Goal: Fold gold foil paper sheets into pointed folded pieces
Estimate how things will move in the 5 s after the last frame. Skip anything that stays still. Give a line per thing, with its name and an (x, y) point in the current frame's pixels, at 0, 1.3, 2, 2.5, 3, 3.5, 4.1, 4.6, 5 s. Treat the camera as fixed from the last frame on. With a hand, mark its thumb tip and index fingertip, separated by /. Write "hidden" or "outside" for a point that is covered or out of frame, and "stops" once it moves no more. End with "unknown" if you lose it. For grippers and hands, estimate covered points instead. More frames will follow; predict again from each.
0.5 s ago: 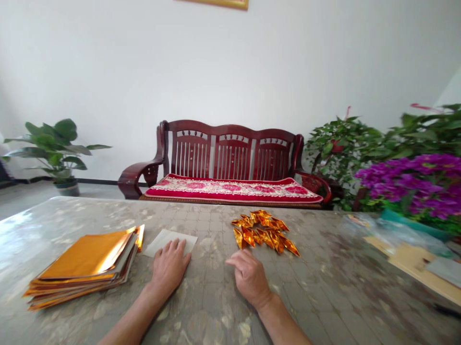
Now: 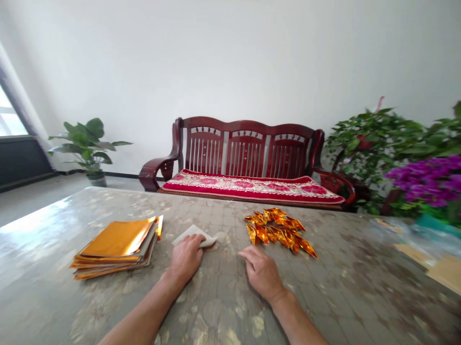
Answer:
gold foil sheet with white back: (194, 238) (216, 258) (214, 257) (219, 258) stops
left hand: (197, 249)/(204, 244) (216, 283)/(220, 282) (212, 272)/(218, 273) (212, 276)/(215, 280) (209, 271)/(210, 280) (208, 271)/(201, 282) stops
right hand: (251, 261)/(236, 255) (237, 269)/(235, 277) (229, 274)/(227, 280) (234, 273)/(234, 283) (235, 270)/(235, 280) (233, 269)/(237, 282) (233, 268)/(237, 279) stops

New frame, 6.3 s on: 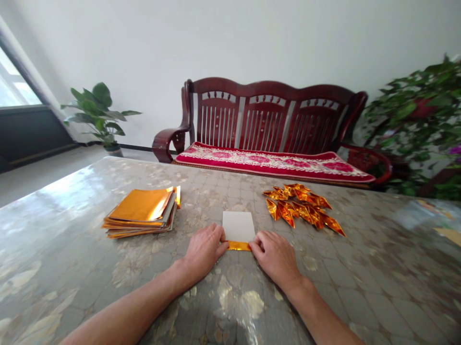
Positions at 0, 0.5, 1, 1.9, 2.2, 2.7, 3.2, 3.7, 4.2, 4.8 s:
gold foil sheet with white back: (238, 231) (238, 231) (237, 231) (235, 228) (234, 227) (231, 222) (243, 227) (241, 227) (242, 230) (243, 231)
left hand: (225, 242)/(222, 242) (234, 256)/(238, 252) (226, 260)/(230, 258) (222, 235)/(217, 237) (217, 234)/(218, 236) (227, 230)/(220, 209) (228, 237)/(240, 220) (230, 238)/(227, 240) (231, 238)/(227, 243) (227, 238)/(223, 244)
right hand: (255, 240)/(259, 248) (253, 241)/(253, 245) (250, 251)/(242, 252) (261, 247)/(252, 251) (260, 247)/(251, 250) (248, 249)/(237, 248) (245, 249)/(243, 235) (253, 242)/(250, 244) (251, 244)/(250, 244) (254, 242)/(256, 248)

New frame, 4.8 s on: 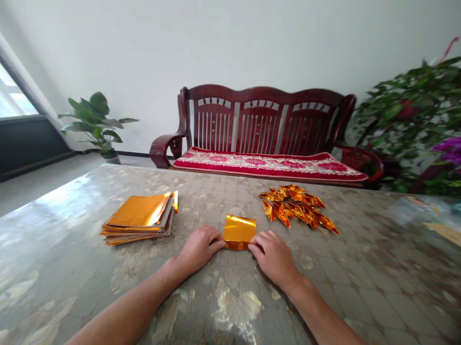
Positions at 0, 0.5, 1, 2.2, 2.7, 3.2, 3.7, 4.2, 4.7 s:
left hand: (224, 241)/(220, 246) (224, 241)/(218, 248) (223, 241)/(217, 248) (223, 243)/(219, 244) (232, 250)/(238, 251) (231, 254)/(237, 254) (232, 257)/(235, 256) (228, 261)/(230, 259) (225, 258)/(227, 258)
right hand: (250, 244)/(253, 249) (252, 243)/(254, 250) (253, 243)/(255, 249) (253, 244)/(255, 250) (254, 245)/(254, 243) (254, 245)/(253, 244) (252, 246)/(245, 244) (248, 257)/(239, 251) (264, 255)/(258, 259)

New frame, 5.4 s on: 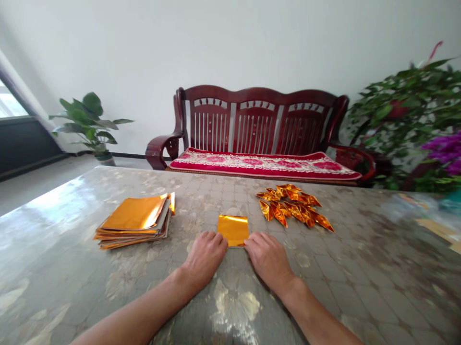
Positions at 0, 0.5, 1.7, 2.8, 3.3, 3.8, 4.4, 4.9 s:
gold foil sheet with white back: (233, 231) (231, 230) (234, 232) (237, 237) (234, 236) (235, 240) stops
left hand: (224, 249)/(224, 250) (221, 246)/(222, 250) (221, 242)/(224, 227) (228, 246)/(229, 248) (227, 242)/(223, 247) (226, 243)/(227, 246) (224, 242)/(224, 249) (224, 243)/(224, 244)
right hand: (247, 246)/(248, 249) (245, 245)/(241, 234) (249, 247)/(238, 241) (246, 252)/(238, 253) (245, 250)/(244, 251) stops

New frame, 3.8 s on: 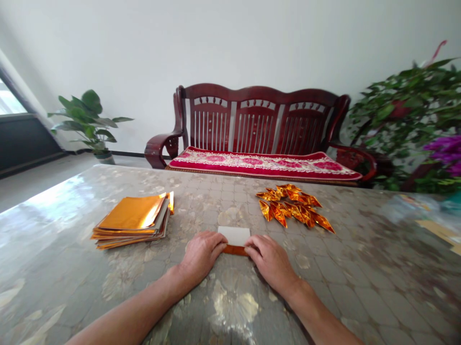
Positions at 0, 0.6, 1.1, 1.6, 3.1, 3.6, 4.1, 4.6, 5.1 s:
left hand: (225, 243)/(226, 247) (223, 242)/(223, 249) (223, 243)/(223, 244) (222, 245)/(221, 242) (217, 265)/(222, 255) (220, 260)/(226, 253) (225, 253)/(234, 243) (226, 254)/(234, 249) (230, 253)/(234, 250)
right hand: (248, 246)/(247, 248) (245, 247)/(246, 251) (245, 245)/(246, 249) (244, 245)/(245, 249) (255, 251)/(252, 259) (251, 245)/(247, 237) (246, 252)/(243, 253) (246, 251)/(245, 259) (244, 254)/(240, 260)

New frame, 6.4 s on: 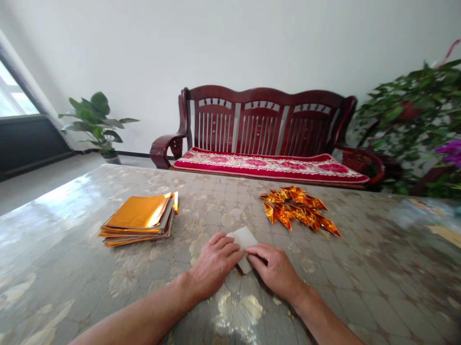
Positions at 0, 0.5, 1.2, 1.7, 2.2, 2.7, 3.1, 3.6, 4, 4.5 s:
right hand: (250, 255)/(241, 253) (265, 245)/(257, 232) (262, 242)/(253, 237) (256, 250)/(248, 243) (259, 241)/(257, 227) (255, 253)/(246, 235) (250, 251)/(237, 242) (246, 256)/(236, 253) (248, 259)/(237, 253) (248, 255)/(236, 248)

